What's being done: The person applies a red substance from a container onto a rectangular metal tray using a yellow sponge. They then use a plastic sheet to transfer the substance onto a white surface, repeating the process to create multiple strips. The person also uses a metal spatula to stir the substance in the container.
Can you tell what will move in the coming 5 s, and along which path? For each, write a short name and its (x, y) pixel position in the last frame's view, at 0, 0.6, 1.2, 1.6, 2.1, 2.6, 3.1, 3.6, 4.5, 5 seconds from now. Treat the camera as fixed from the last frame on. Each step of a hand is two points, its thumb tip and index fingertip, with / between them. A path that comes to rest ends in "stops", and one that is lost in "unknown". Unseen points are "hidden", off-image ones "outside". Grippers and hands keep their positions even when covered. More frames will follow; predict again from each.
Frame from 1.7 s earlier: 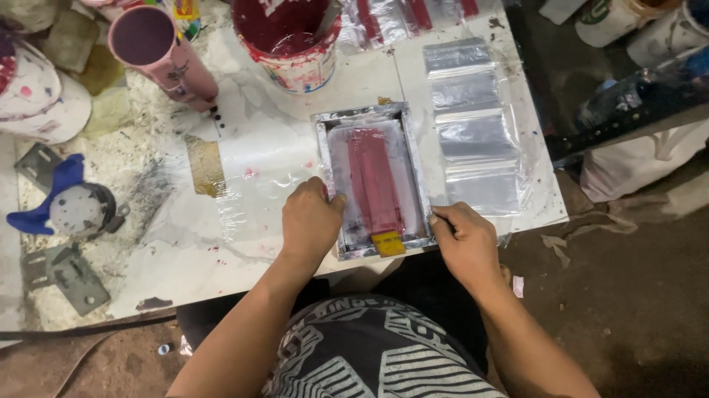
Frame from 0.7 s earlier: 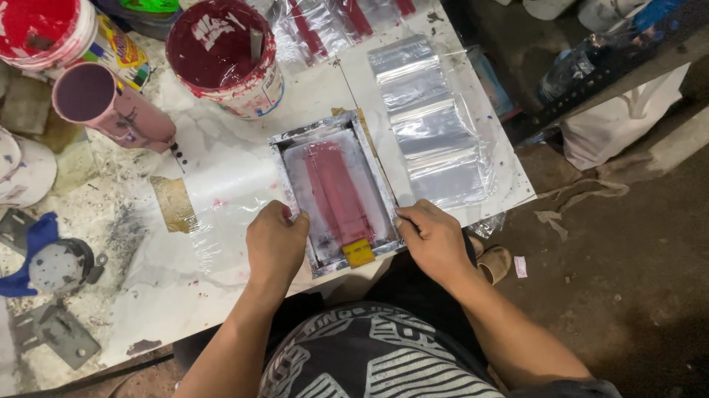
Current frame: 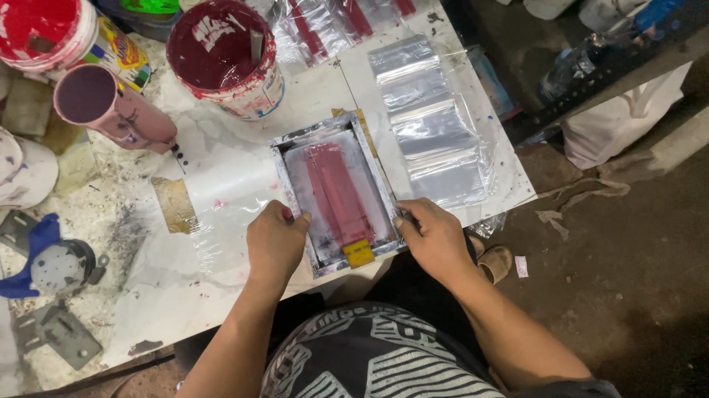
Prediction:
tub of dark red ink: (228, 61) (228, 61) (228, 61) (228, 61) (228, 61) (228, 61) (233, 65) (230, 62) (248, 70) (246, 74)
metal spatula: (257, 48) (257, 48) (257, 48) (257, 48) (257, 48) (257, 48) (257, 48) (257, 54) (252, 97) (250, 102)
left hand: (304, 220)/(291, 224) (306, 221)/(280, 199) (297, 207)/(295, 203) (277, 202)/(288, 198) (223, 229)/(221, 216) (212, 137)/(216, 129) (254, 122)/(214, 118) (241, 110)/(238, 107) (257, 125)/(246, 122) (252, 130)/(244, 127)
right hand: (399, 218)/(397, 207) (395, 220)/(388, 203) (404, 213)/(388, 209) (405, 209)/(392, 207) (400, 206)/(392, 206) (325, 150)/(315, 121) (276, 53)/(270, 15) (245, 58)/(247, 55) (273, 114)/(271, 108) (273, 121)/(271, 117)

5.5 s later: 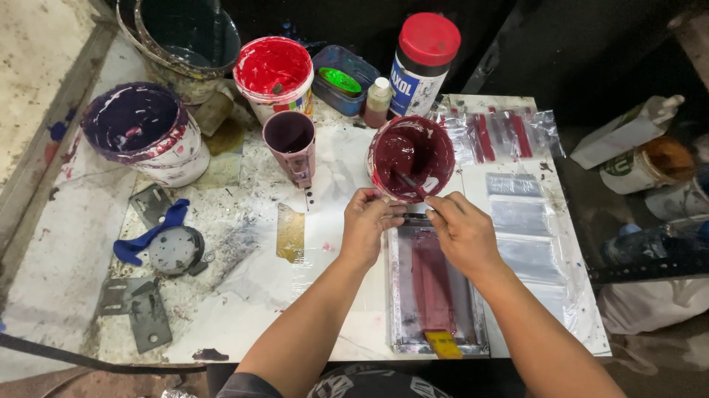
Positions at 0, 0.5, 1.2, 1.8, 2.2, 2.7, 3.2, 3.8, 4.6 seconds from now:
tub of dark red ink: (411, 161) (410, 161) (407, 160) (400, 144) stops
metal spatula: (413, 186) (413, 184) (412, 183) (411, 166) (402, 154) (421, 162) (411, 160) (406, 160) (402, 158)
blue cloth: (152, 233) (152, 233) (152, 233) (152, 233) (152, 233) (152, 233) (132, 240) (202, 224) (216, 206)
left hand: (390, 197)/(385, 195) (395, 183)/(388, 192) (383, 182)/(383, 192) (304, 207)/(395, 210) (324, 202)/(316, 201) (199, 222)/(171, 223) (169, 202)/(165, 207) (190, 195)/(188, 203) (108, 183)/(191, 179)
right hand: (429, 210)/(427, 204) (429, 208)/(426, 203) (428, 204)/(426, 200) (413, 181)/(413, 174) (411, 161)/(412, 154) (417, 167)/(424, 142) (414, 166)/(414, 156) stops

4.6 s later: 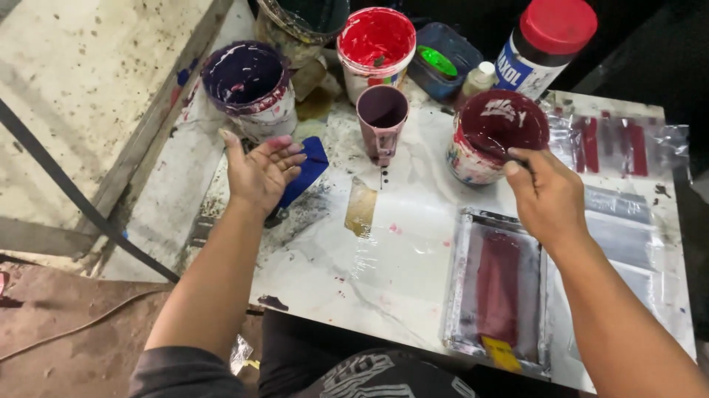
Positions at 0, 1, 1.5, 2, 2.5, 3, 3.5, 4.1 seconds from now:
metal spatula: (504, 153) (501, 153) (531, 146) (545, 140) (539, 134) (544, 129) (564, 145) (562, 173)
left hand: (220, 132)/(287, 140) (369, 178)/(357, 184) (501, 195)/(435, 140) (510, 184)/(447, 132) (503, 182)/(451, 137) (504, 182)/(452, 138) (465, 213)/(425, 159) (428, 299)/(411, 254)
right hand: (512, 164)/(513, 153) (511, 157)/(509, 150) (543, 146)/(540, 146) (550, 140)/(549, 142) (540, 134)/(538, 135) (544, 130)/(542, 133) (626, 163)/(612, 158) (620, 211)/(611, 205)

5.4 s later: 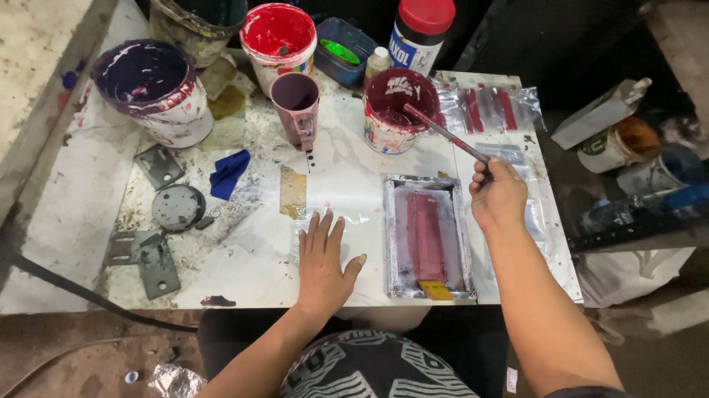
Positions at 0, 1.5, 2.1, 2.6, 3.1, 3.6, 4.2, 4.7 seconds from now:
metal spatula: (449, 136) (446, 130) (448, 128) (449, 131) (451, 128) (477, 194) (468, 230) (467, 229)
left hand: (362, 256)/(342, 220) (363, 259)/(346, 224) (364, 261)/(346, 226) (363, 262)/(346, 226) (364, 263)/(347, 227) (371, 272)/(354, 235) (380, 273)/(365, 233) (378, 275)/(362, 235)
right hand: (492, 161)/(491, 161) (489, 157)/(489, 158) (492, 155)/(491, 158) (491, 157)/(490, 159) (496, 158)/(493, 157) (524, 222)/(524, 222) (517, 249)/(510, 245) (516, 246)/(509, 243)

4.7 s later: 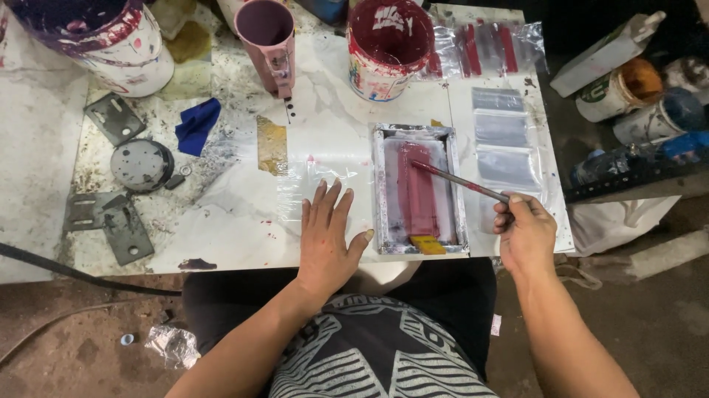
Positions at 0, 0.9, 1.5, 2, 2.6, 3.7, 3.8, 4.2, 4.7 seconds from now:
metal spatula: (462, 182) (466, 179) (474, 167) (422, 37) (417, 53) stops
yellow squeegee: (428, 244) (428, 244) (428, 244) (428, 244) (428, 244) (435, 214) (440, 194) (421, 154) (413, 157)
left hand: (369, 233)/(351, 191) (367, 233)/(350, 193) (367, 231)/(351, 191) (354, 226)/(335, 191) (363, 229)/(344, 192) (394, 246)/(387, 190) stops
right hand: (513, 199)/(506, 196) (515, 201)/(509, 198) (513, 196)/(514, 198) (464, 25)/(456, 26) (439, 86)/(447, 65) (437, 223)/(436, 213) (442, 203)/(443, 195) (426, 160)/(425, 152) (419, 160)/(422, 163)

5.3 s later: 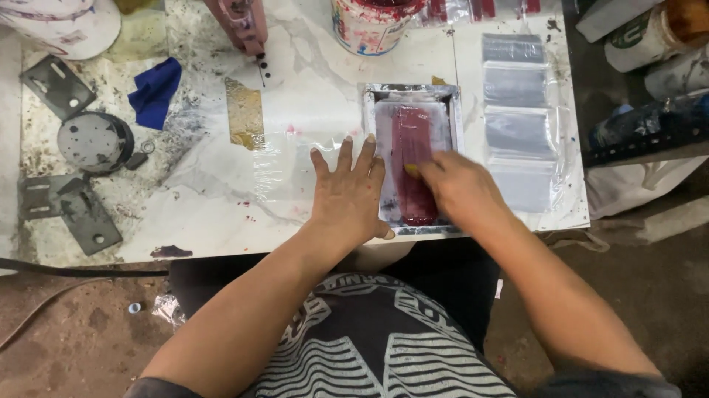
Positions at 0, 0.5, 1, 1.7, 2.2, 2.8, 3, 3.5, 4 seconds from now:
yellow squeegee: (413, 169) (419, 190) (408, 119) (415, 196) (409, 120) (413, 176) (415, 198) (414, 126) (407, 134)
right hand: (422, 172)/(420, 173) (435, 192)/(434, 192) (418, 123)/(416, 120) (430, 200)/(425, 196) (418, 124)/(417, 122) (423, 183)/(421, 180) (429, 205)/(423, 201) (427, 134)/(425, 124) (417, 141)/(416, 138)

